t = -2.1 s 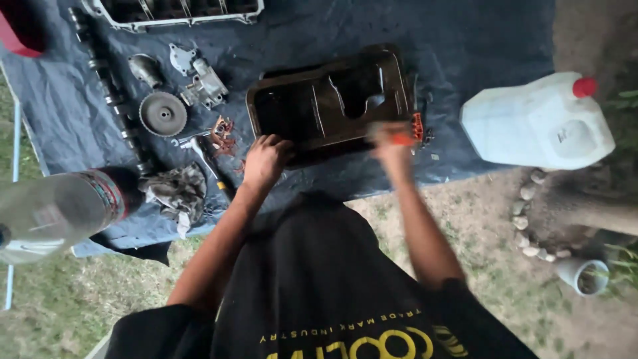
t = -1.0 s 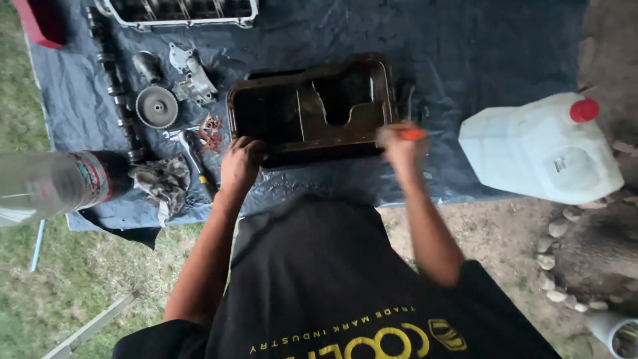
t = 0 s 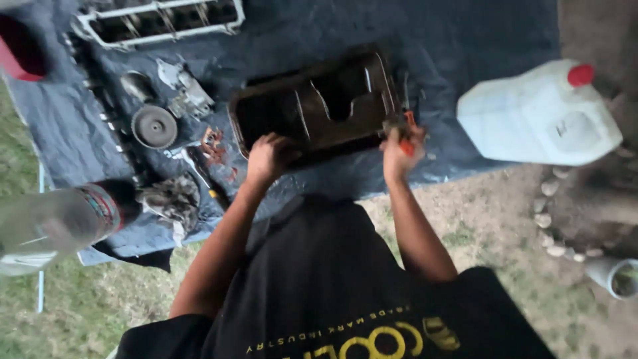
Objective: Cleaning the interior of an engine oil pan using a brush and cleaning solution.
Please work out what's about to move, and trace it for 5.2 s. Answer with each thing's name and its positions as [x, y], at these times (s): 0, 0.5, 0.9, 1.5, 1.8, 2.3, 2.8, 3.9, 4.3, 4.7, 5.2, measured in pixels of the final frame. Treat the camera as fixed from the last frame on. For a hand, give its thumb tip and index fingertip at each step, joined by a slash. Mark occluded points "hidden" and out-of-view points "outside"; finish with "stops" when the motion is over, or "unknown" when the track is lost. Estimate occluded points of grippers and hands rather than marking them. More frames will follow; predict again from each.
orange-handled paintbrush: [402, 139] [404, 147] [382, 144] [390, 144] [402, 142] [403, 137] [415, 135] [402, 125] [412, 129] [423, 118] [404, 47]
right hand: [396, 132]/[406, 130] [394, 134]/[399, 129] [368, 138]/[373, 133] [375, 138]/[379, 132] [390, 133]/[392, 126] [389, 130]/[393, 126] [404, 127]/[407, 122] [389, 123]/[390, 118] [396, 124]/[401, 119] [410, 115]/[411, 111] [391, 44]/[397, 42]

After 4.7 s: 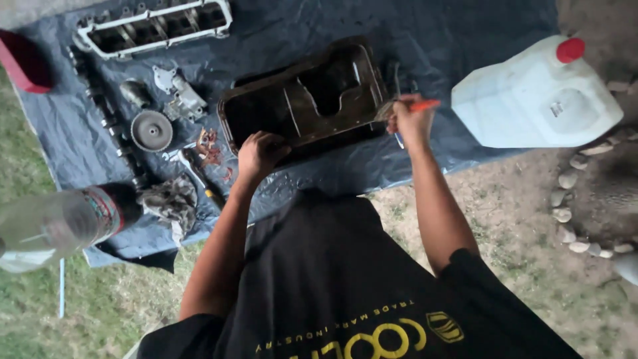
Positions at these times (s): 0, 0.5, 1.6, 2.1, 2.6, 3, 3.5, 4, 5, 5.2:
orange-handled paintbrush: [409, 108] [387, 37] [239, 93] [225, 94] [262, 94] [236, 120] [253, 128] [273, 101] [276, 117] [284, 132]
left hand: [290, 150]/[281, 141] [289, 150]/[285, 142] [284, 149]/[280, 143] [272, 145]/[275, 142] [233, 144]/[232, 138] [232, 149]/[222, 133] stops
right hand: [395, 105]/[396, 101] [373, 36]/[379, 33] [225, 95]/[225, 97] [212, 99]/[212, 99] [248, 103]/[243, 85] [224, 114]/[222, 126] [240, 121]/[233, 116] [269, 107]/[266, 102] [264, 117]/[277, 121] [282, 137]/[283, 134]

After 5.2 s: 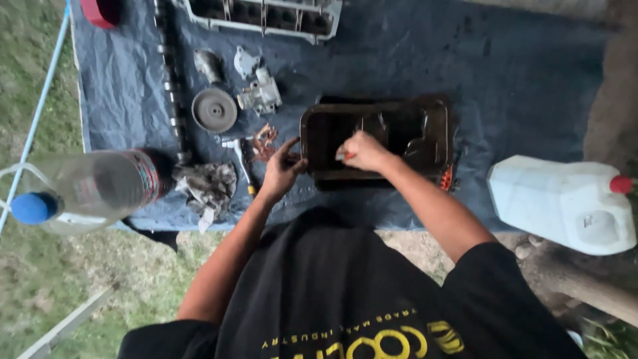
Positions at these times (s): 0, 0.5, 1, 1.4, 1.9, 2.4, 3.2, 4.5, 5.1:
orange-handled paintbrush: [346, 156] [345, 138] [342, 137] [343, 146] [345, 142] [337, 132] [355, 131] [324, 134] [329, 136]
right hand: [343, 160]/[344, 157] [328, 148]/[326, 138] [325, 147]/[323, 136] [323, 149]/[326, 142] [322, 140]/[329, 136] [327, 150]/[327, 145] [354, 152]/[358, 144] [311, 153]/[315, 151] [318, 157]/[323, 153]

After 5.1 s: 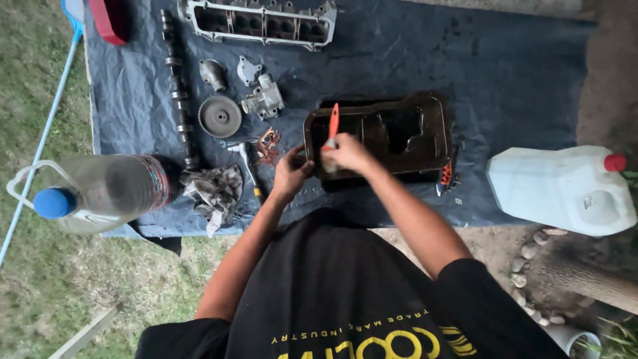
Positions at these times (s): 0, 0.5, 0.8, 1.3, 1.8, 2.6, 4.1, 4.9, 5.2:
orange-handled paintbrush: [332, 134] [334, 135] [346, 135] [352, 133] [351, 133] [337, 140] [352, 141] [336, 143] [340, 150]
right hand: [322, 154]/[327, 152] [326, 155]/[328, 154] [347, 155]/[350, 152] [351, 154]/[356, 150] [354, 152]/[358, 151] [319, 161]/[320, 152] [346, 145]/[339, 137] [332, 147]/[329, 142] [336, 149]/[332, 145]

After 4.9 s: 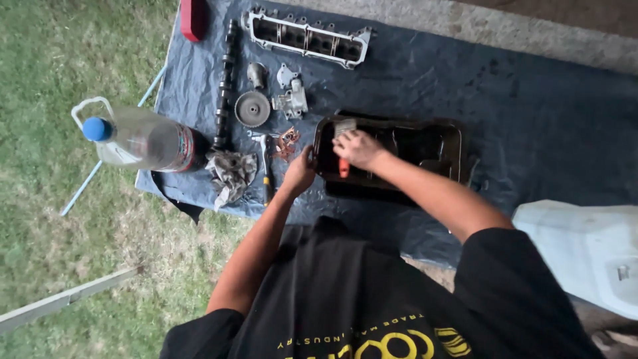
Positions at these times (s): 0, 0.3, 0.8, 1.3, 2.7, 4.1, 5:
orange-handled paintbrush: [344, 149] [346, 156] [344, 151] [350, 154] [338, 139] [348, 136] [345, 140]
right hand: [339, 151]/[337, 146] [343, 154]/[340, 150] [341, 148]/[339, 144] [350, 145]/[350, 141] [337, 138]/[326, 127] [334, 140]/[339, 129] [332, 151]/[332, 142]

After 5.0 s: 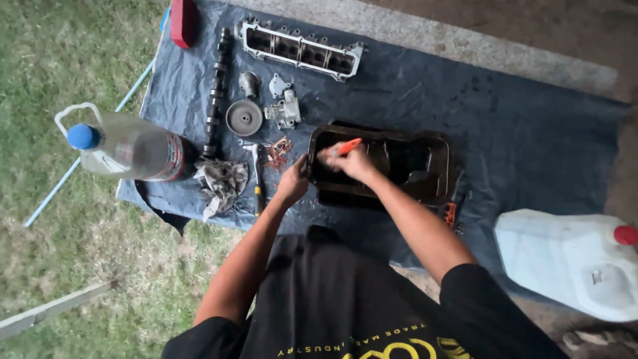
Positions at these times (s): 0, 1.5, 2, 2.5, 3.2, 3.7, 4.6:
orange-handled paintbrush: [340, 151] [346, 166] [351, 150] [344, 142] [339, 157] [337, 162] [341, 141]
right hand: [327, 161]/[327, 152] [341, 181]/[343, 171] [345, 156]/[343, 144] [332, 147]/[334, 140] [326, 161]/[329, 152] [329, 163]/[327, 156] [334, 145]/[338, 143]

